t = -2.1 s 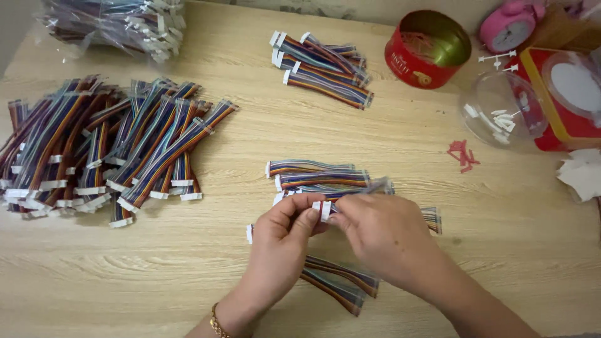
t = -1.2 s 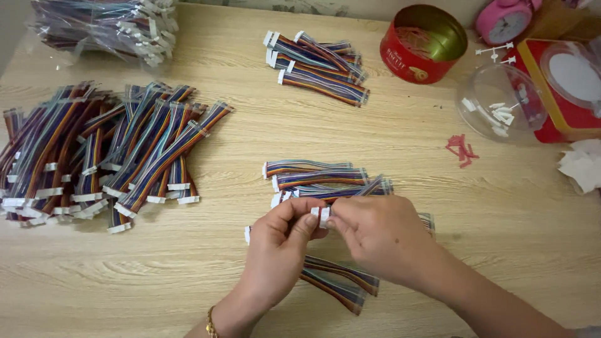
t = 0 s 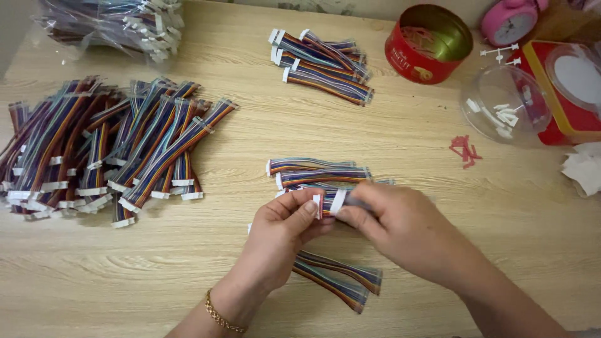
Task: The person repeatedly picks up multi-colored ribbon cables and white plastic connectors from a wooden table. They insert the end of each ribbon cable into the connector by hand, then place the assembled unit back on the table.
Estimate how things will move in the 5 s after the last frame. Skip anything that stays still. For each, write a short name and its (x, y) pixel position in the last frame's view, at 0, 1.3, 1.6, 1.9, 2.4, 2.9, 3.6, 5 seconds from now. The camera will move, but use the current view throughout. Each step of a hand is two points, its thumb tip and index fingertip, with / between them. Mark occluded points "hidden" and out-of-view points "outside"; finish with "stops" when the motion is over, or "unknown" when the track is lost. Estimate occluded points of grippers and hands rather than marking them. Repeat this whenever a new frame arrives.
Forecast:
rainbow ribbon cable with wide white connector: (359, 202) (352, 214) (356, 201) (357, 210) (358, 201) (412, 170) (477, 161) (443, 200)
rainbow ribbon cable with white connector: (374, 204) (369, 209) (365, 213) (385, 210) (380, 217) (332, 216) (332, 204) (332, 204)
rainbow ribbon cable with white connector: (328, 86) (328, 86) (328, 86) (328, 86) (328, 86) (328, 86) (328, 86) (287, 96)
left hand: (313, 204)/(322, 195) (313, 206)/(324, 201) (308, 202)/(320, 194) (314, 209)/(323, 201) (320, 223)/(326, 213) (286, 198)/(289, 179) (280, 69)/(274, 57) (285, 94)/(287, 78)
right hand: (338, 218)/(349, 212) (328, 229)/(322, 199) (334, 227)/(332, 191) (339, 221)/(356, 218) (334, 229)/(356, 231) (389, 179)/(399, 176) (459, 161)/(466, 156) (418, 161)/(411, 157)

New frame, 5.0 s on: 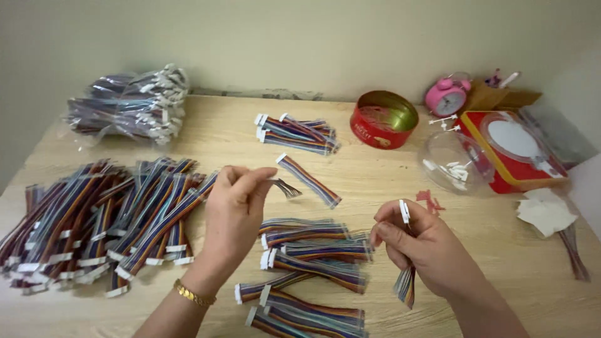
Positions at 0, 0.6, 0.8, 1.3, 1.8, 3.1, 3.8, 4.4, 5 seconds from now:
rainbow ribbon cable with wide white connector: (408, 258) (363, 266) (360, 256) (415, 227) (434, 255) (333, 285) (332, 293) (333, 297) (337, 291)
rainbow ribbon cable with white connector: (272, 182) (326, 215) (318, 238) (338, 244) (346, 243) (358, 264) (365, 260) (357, 267) (352, 264)
small red plastic clip: hidden (322, 256) (333, 236) (398, 207) (407, 227) hidden hidden hidden hidden
left hand: (271, 181)/(272, 170) (274, 243)/(272, 220) (281, 253)/(286, 236) (279, 259)/(283, 245) (286, 251)/(291, 239) (303, 268)/(302, 251) (302, 269)/(306, 256) (305, 269)/(296, 249) (309, 271)/(299, 252)
right hand: (383, 225)/(377, 223) (326, 278)/(321, 250) (330, 261)/(332, 225) (389, 218)/(401, 199) (403, 232)/(423, 218) (337, 294)/(310, 254) (324, 302)/(311, 261) stops

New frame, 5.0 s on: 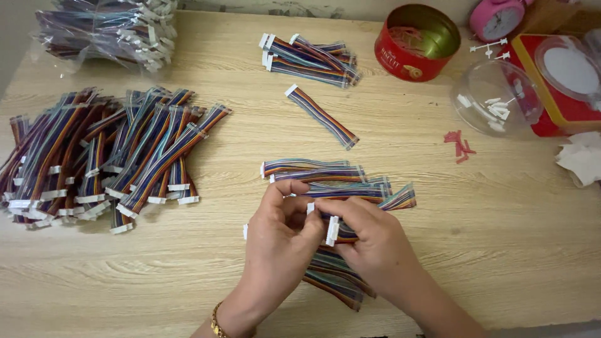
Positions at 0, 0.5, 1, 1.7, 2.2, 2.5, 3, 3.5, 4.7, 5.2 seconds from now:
rainbow ribbon cable with wide white connector: (348, 234) (368, 228) (368, 219) (351, 212) (354, 208) (466, 171) (486, 162) (469, 158) (349, 213) (343, 216)
rainbow ribbon cable with white connector: (366, 207) (354, 215) (356, 205) (383, 225) (377, 224) (319, 176) stops
rainbow ribbon cable with white connector: (322, 116) (322, 116) (322, 116) (322, 116) (322, 116) (322, 116) (322, 116) (323, 125) (359, 193) (351, 183)
small red plastic clip: hidden hidden (314, 207) (323, 226) (321, 222) hidden hidden hidden hidden hidden
left hand: (319, 212)/(309, 191) (322, 216)/(315, 191) (303, 202)/(310, 193) (316, 230)/(322, 219) (313, 223)/(319, 213) (273, 193)/(268, 168) (289, 96)/(308, 76) (294, 112)/(289, 108) (312, 205)/(314, 199) (305, 195)/(299, 181)
right hand: (334, 244)/(321, 204) (332, 235)/(326, 211) (340, 238)/(344, 180) (330, 237)/(358, 242) (332, 226)/(346, 227) (439, 177)/(452, 161) (471, 165)/(477, 158) (469, 163)/(467, 153) (336, 219)/(328, 170) (329, 229)/(329, 179)

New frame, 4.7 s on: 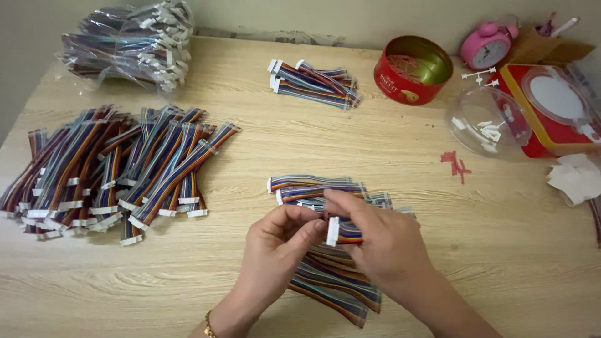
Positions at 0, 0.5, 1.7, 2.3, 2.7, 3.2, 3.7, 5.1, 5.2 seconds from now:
rainbow ribbon cable with wide white connector: (352, 233) (346, 236) (353, 238) (351, 241) (354, 238) (348, 243) (343, 254) (348, 253) (348, 253)
rainbow ribbon cable with white connector: (362, 214) (353, 205) (375, 209) (374, 211) (379, 210) (381, 209) (385, 216) stops
left hand: (317, 225)/(319, 220) (310, 216)/(304, 202) (316, 225)/(319, 211) (317, 225)/(320, 213) (315, 223)/(320, 212) (314, 225)/(316, 206) (318, 231)/(309, 206) stops
right hand: (339, 239)/(333, 192) (333, 249)/(333, 201) (335, 249)/(321, 210) (338, 250)/(325, 215) (338, 250)/(328, 215) (332, 254)/(327, 217) (327, 258)/(323, 223) (336, 262)/(330, 227) (335, 263)/(330, 227)

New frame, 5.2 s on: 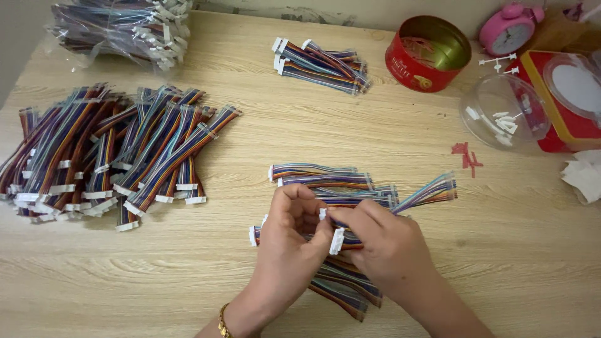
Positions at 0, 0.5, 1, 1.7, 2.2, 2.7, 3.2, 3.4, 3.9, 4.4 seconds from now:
rainbow ribbon cable with wide white connector: (353, 242) (359, 237) (362, 239) (423, 201) (467, 266) (403, 276) (356, 230) (367, 227) (363, 231) (367, 233)
rainbow ribbon cable with white connector: (393, 208) (388, 206) (401, 202) (363, 205) (371, 215) (393, 180) (389, 201) (390, 205) (396, 210) (390, 214)
left hand: (329, 220)/(314, 197) (328, 218)/(317, 195) (325, 214)/(319, 195) (318, 207)/(309, 187) (310, 184)/(294, 167) (312, 197)/(299, 181) (318, 211)/(307, 191) (321, 213)/(314, 191) (323, 212)/(316, 190) (326, 216)/(322, 197)
right hand: (339, 251)/(336, 214) (342, 251)/(331, 207) (343, 252)/(343, 211) (384, 211)/(391, 170) (431, 243)/(431, 247) (359, 262)/(366, 220) (351, 239)/(328, 202) (338, 239)/(333, 210) (341, 243)/(337, 207) (337, 239)/(336, 208)

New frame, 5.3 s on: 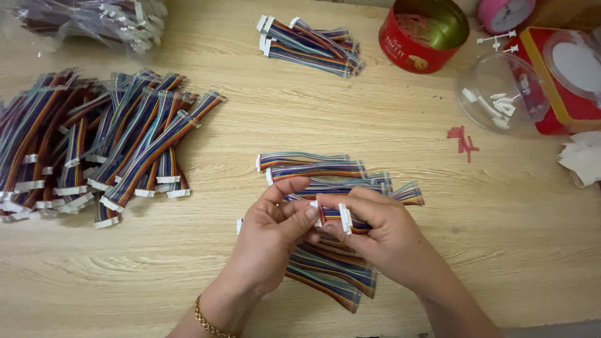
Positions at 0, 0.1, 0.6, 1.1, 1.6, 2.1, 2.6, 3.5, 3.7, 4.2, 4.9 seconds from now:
rainbow ribbon cable with wide white connector: (362, 223) (359, 221) (358, 219) (353, 221) (353, 219) (367, 235) (365, 220) (363, 231) (363, 232) (362, 234) (353, 227)
rainbow ribbon cable with white connector: (373, 204) (373, 204) (373, 203) (376, 203) (379, 196) (373, 205) (393, 226) (378, 237) (378, 238) (385, 235) (374, 236)
small red plastic clip: (322, 215) (321, 214) (321, 209) (322, 211) (317, 209) (312, 208) (323, 223) (327, 234) (327, 235) (330, 238) (323, 230)
left hand: (310, 207)/(308, 183) (309, 208)/(307, 185) (313, 211)/(310, 185) (310, 208)/(316, 196) (318, 215)/(318, 201) (313, 214)/(314, 201) (322, 232)/(325, 217) (322, 233)/(326, 223) (321, 232)/(326, 222) (323, 237)/(329, 226) (318, 231)/(324, 220)
right hand: (330, 231)/(319, 202) (328, 230)/(317, 203) (327, 229)/(320, 201) (333, 233)/(315, 196) (329, 233)/(321, 202) (347, 245)/(351, 206) (342, 231)/(359, 228) (337, 239)/(357, 235) (335, 239)/(356, 235) (335, 241)/(357, 241) (333, 234)/(344, 235)

